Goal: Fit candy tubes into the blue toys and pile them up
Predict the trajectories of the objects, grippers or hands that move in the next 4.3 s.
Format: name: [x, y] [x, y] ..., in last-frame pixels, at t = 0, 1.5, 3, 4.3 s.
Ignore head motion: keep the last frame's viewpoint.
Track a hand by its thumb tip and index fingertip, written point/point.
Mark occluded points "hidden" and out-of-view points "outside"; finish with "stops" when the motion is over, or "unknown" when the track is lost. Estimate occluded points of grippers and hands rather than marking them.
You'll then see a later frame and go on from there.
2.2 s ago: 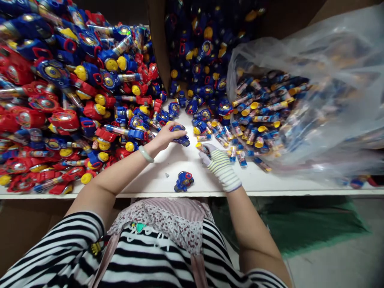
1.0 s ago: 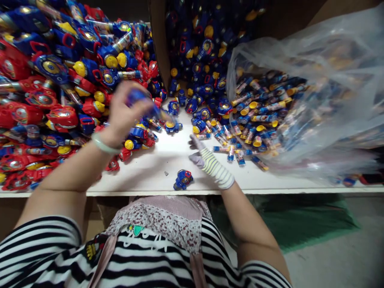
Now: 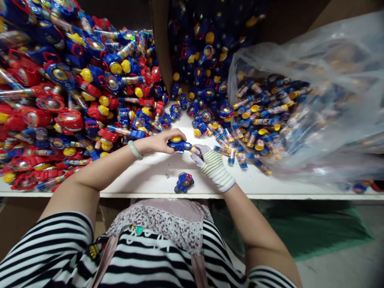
blue toy: [178, 144] [112, 49] hidden hidden
candy tube: [197, 151] [143, 40] hidden hidden
blue toy: hidden hidden [176, 139] [91, 4]
candy tube: hidden hidden [193, 153] [124, 7]
left hand: [172, 150]/[186, 141] [131, 72]/[124, 42] [178, 137]/[177, 135] [109, 21]/[94, 1]

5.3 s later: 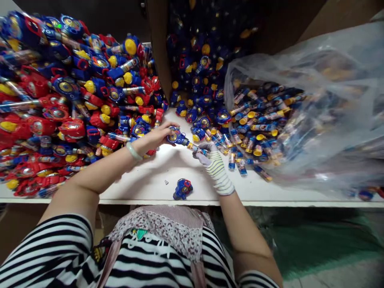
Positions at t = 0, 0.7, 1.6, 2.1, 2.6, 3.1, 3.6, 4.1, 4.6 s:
blue toy: [176, 137] [174, 152] [144, 95] hidden hidden hidden hidden hidden hidden
candy tube: [199, 150] [191, 170] [170, 112] hidden hidden hidden hidden hidden hidden
blue toy: hidden hidden hidden [176, 95] [181, 128] [181, 150] [174, 151] [172, 154] [170, 154]
candy tube: hidden hidden hidden hidden [218, 149] [197, 158] [213, 169] hidden hidden
left hand: [175, 132]/[178, 127] [183, 151]/[181, 146] [152, 88]/[149, 90] [179, 92]/[176, 87] [182, 135]/[184, 125] [184, 160]/[186, 145] [175, 148]/[177, 144] [176, 154]/[177, 146] [175, 150]/[175, 143]
right hand: [198, 152]/[199, 145] [188, 160]/[182, 172] [183, 142]/[184, 131] [217, 147]/[217, 142] [217, 151]/[217, 146] [193, 158]/[193, 151] [209, 172]/[210, 162] unknown

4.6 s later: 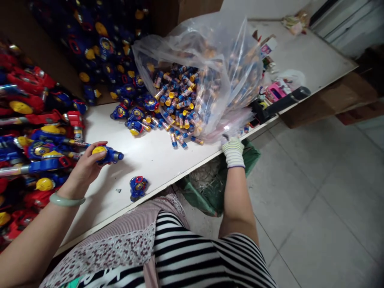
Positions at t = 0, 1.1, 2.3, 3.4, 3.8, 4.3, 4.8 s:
blue toy: [105, 155] [115, 151] hidden hidden hidden hidden hidden
blue toy: [139, 187] [139, 187] [139, 187] [100, 146] [98, 143] outside outside
candy tube: hidden hidden hidden [131, 152] [126, 160] [26, 89] hidden
blue toy: hidden [114, 109] [114, 109] [114, 109] [114, 109] [114, 109] [125, 126]
left hand: [109, 149]/[107, 142] [123, 153]/[117, 140] [29, 113]/outside [104, 140]/[99, 137] [106, 143]/[98, 135] outside unknown
right hand: [219, 138]/[221, 135] [136, 160]/[139, 154] [158, 138]/[154, 134] [126, 156]/[129, 148] [119, 155]/[120, 161] [123, 149]/[123, 132] [149, 135]/[146, 132]

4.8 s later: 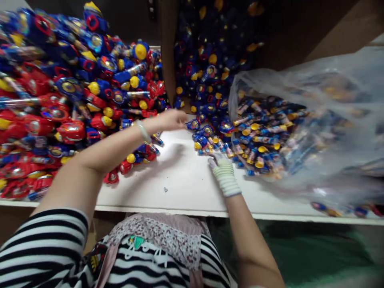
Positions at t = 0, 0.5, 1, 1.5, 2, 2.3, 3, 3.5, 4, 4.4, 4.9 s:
blue toy: [189, 139] [188, 148] [181, 153] [179, 154] [179, 159] [177, 155] outside hidden hidden hidden hidden
candy tube: [213, 160] [214, 166] [207, 169] [194, 173] [192, 183] [188, 176] [14, 0] hidden hidden hidden hidden
blue toy: hidden [193, 126] [193, 126] [193, 126] [193, 126] [193, 126] [193, 126] [199, 122] [187, 144] [180, 151] [176, 154]
candy tube: hidden [201, 149] [201, 149] [201, 149] [201, 149] [201, 149] [201, 149] [174, 166] [200, 163] [192, 173] [186, 174]
right hand: [209, 158]/[207, 153] [207, 166]/[209, 162] [201, 169]/[207, 164] [189, 171]/[189, 173] [189, 172]/[182, 184] [182, 174]/[183, 178] [173, 158]/[169, 153] [176, 167]/[176, 164] [194, 163]/[194, 156] [187, 170]/[187, 170] [184, 168]/[180, 172]

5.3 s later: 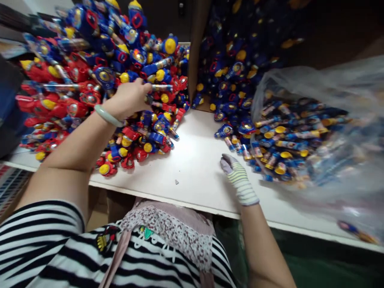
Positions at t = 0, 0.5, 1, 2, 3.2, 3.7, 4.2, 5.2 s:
blue toy: [143, 98] [141, 113] stops
candy tube: [168, 150] [127, 126] stops
blue toy: [224, 131] [227, 132] [209, 146] [200, 152] [105, 96] [117, 103] stops
candy tube: hidden [225, 146] [216, 163] [204, 174] [133, 102] [138, 101] stops
blue toy: hidden hidden [201, 122] [201, 122] [201, 122] [204, 123] [202, 144] [199, 146]
candy tube: hidden hidden hidden hidden hidden [236, 147] [212, 164] [206, 167]
left hand: [157, 111]/[150, 95] [230, 135]/[229, 127] [214, 142]/[211, 135] [207, 157]/[207, 149] [129, 91]/[120, 83] [209, 131]/[208, 122] [208, 146]/[207, 137] [205, 149]/[203, 137]
right hand: [222, 161]/[221, 154] [226, 150]/[230, 146] [217, 163]/[216, 157] [206, 166]/[197, 172] unknown

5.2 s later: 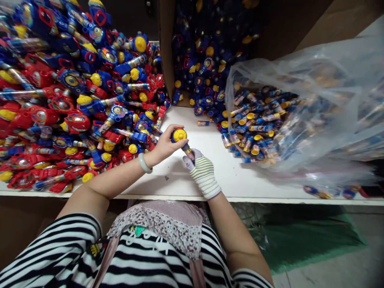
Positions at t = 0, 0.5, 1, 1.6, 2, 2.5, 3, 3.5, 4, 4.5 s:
blue toy: [180, 138] [176, 129] outside hidden hidden hidden hidden hidden hidden hidden
candy tube: [191, 157] [183, 148] hidden hidden hidden hidden hidden hidden hidden hidden
candy tube: [203, 123] [203, 123] [203, 123] [205, 129] [210, 138] [215, 139] [218, 137] [219, 149] [209, 160] [194, 162]
bunch of blue toys: hidden hidden hidden [208, 96] [205, 126] [212, 52] [214, 93] [207, 121] [204, 132] [204, 132]
blue toy: hidden hidden hidden hidden hidden hidden hidden hidden [189, 140] [181, 146]
left hand: [187, 140]/[183, 129] [184, 135]/[181, 122] outside [215, 98]/[210, 87] [211, 123]/[212, 118] [224, 40]/[213, 32] [225, 87]/[219, 80] [216, 118]/[218, 104] [192, 147]/[193, 137] [179, 143]/[180, 136]
right hand: [184, 155]/[187, 155] [182, 142]/[177, 152] [206, 135]/[204, 133] [203, 133]/[202, 129] [208, 138]/[205, 137] [213, 144]/[209, 140] [214, 138]/[212, 138] [215, 151]/[214, 148] [205, 158]/[204, 155] [189, 162]/[189, 156]

